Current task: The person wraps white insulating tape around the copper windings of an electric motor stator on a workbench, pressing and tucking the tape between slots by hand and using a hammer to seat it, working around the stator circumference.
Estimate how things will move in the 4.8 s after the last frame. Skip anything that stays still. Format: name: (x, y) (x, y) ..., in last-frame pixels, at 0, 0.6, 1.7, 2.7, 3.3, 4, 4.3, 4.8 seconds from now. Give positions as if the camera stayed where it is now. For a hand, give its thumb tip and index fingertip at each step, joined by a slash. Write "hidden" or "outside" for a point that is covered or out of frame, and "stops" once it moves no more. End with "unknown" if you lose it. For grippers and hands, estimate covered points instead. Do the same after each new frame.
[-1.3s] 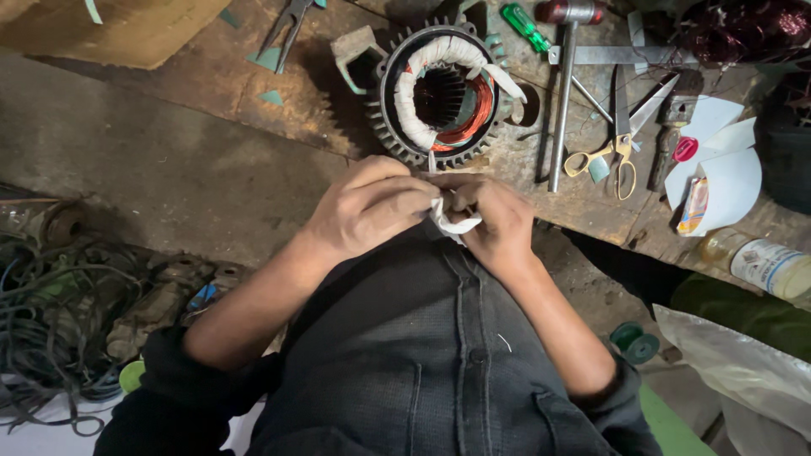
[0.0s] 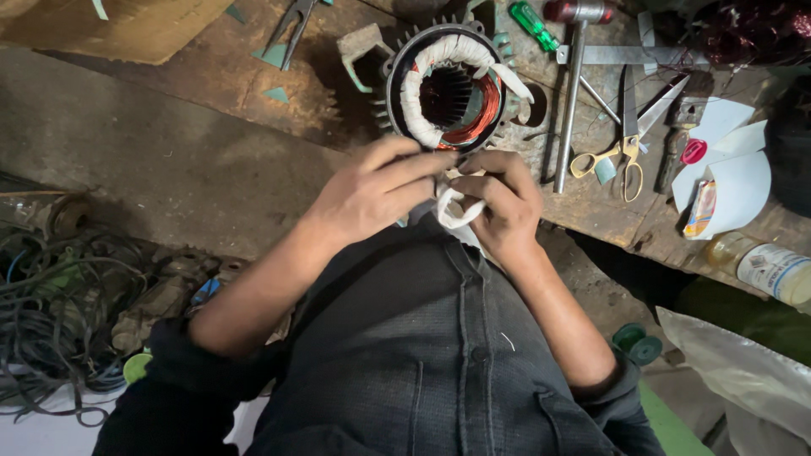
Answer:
white insulating tape strip: (451, 215) (451, 199) (478, 131) (518, 240) (467, 168) (485, 182) (474, 172) (591, 167)
thin white threading wire: hidden hidden hidden (683, 327) (588, 100) (452, 120) (464, 111) (467, 100)
left hand: (416, 198)/(425, 188) (428, 205)/(436, 186) (452, 154)/(446, 119) (424, 142)/(434, 126) (431, 139)/(444, 120) (439, 132)/(463, 128) (459, 131)/(473, 132) (436, 141)/(450, 121)
right hand: (453, 190)/(458, 181) (454, 192)/(456, 183) (480, 130)/(488, 115) (628, 331)/(651, 321) (552, 292)/(634, 190) (541, 189)/(566, 135) (510, 169)/(530, 123) (500, 165)/(515, 124)

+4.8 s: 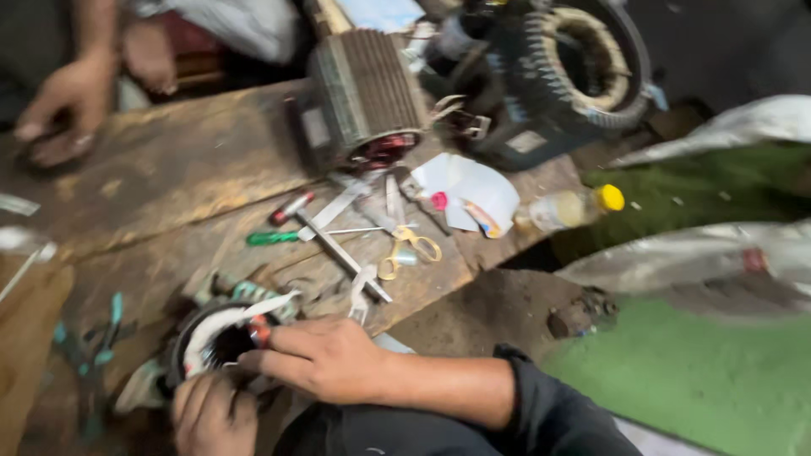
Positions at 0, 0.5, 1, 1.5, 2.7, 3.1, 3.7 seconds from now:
white insulating tape strip: (360, 294) (271, 356) (267, 362) (263, 371) (293, 377) (347, 355) (277, 399)
small motor stator with copper windings: (228, 348) (216, 348) (219, 351) (216, 349) (216, 360) (230, 365) (233, 364)
left hand: (246, 379)/(243, 362) (253, 396)/(245, 378) (254, 390)/(245, 377) (255, 395)/(247, 379) (245, 379)/(238, 368) (258, 362)/(254, 362) (275, 383)/(254, 368)
right hand: (275, 380)/(253, 360) (293, 321)/(248, 312) (271, 320)/(231, 325) (253, 343)/(224, 341) (349, 397)/(340, 397) (458, 251)/(451, 247) (273, 416)/(273, 378)

